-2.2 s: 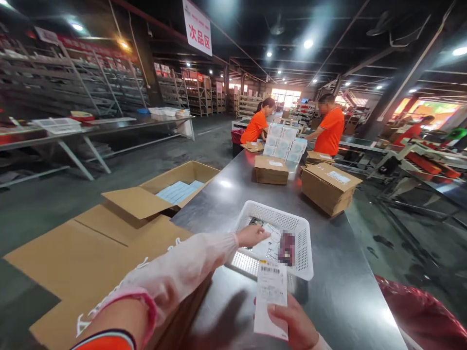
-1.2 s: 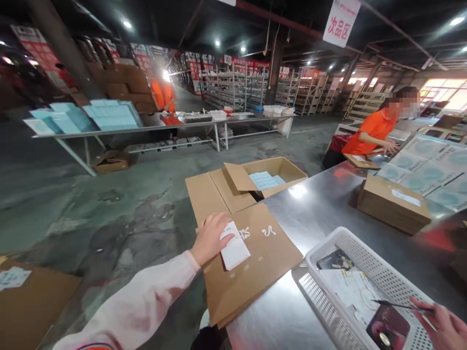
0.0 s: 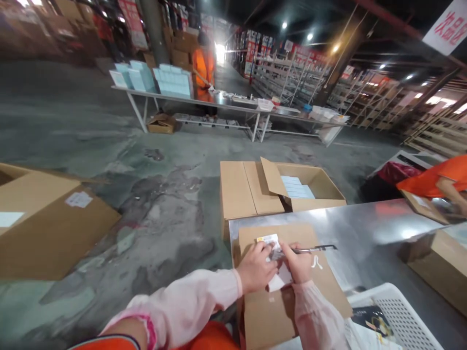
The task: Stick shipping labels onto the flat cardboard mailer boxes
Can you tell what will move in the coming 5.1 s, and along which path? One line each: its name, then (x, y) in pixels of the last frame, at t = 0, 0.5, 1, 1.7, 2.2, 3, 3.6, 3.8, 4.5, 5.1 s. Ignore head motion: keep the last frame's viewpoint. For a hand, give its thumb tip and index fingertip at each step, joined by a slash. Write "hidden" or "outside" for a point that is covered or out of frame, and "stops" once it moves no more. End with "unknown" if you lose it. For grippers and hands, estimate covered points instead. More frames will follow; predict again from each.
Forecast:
dark pen: (308, 250) (305, 253) (303, 253) (314, 261) (305, 256) (305, 254) (304, 254) (304, 254) (315, 255) (309, 256)

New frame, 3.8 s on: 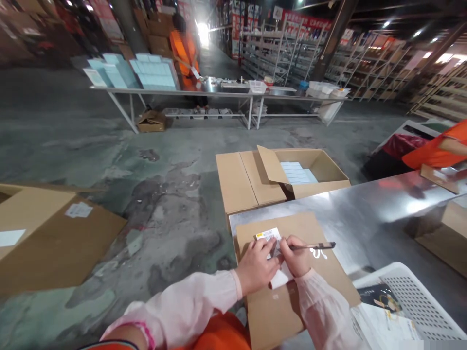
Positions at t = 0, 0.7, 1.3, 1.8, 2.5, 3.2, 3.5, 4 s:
dark pen: (306, 247) (319, 247) (312, 248) (310, 247) (310, 246) (314, 247) stops

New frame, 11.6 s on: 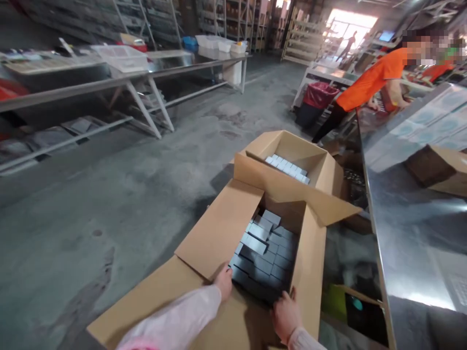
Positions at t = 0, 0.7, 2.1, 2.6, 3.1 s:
large cardboard carton of small blue boxes: (259, 261) (260, 266) (260, 276) stops
left hand: (238, 271)/(236, 274) (186, 253)/(193, 229) (188, 253)/(195, 239) stops
right hand: (273, 308)/(275, 314) (346, 311)/(361, 298) (351, 325)/(349, 311) (353, 327)/(350, 311) (349, 323)/(344, 307)

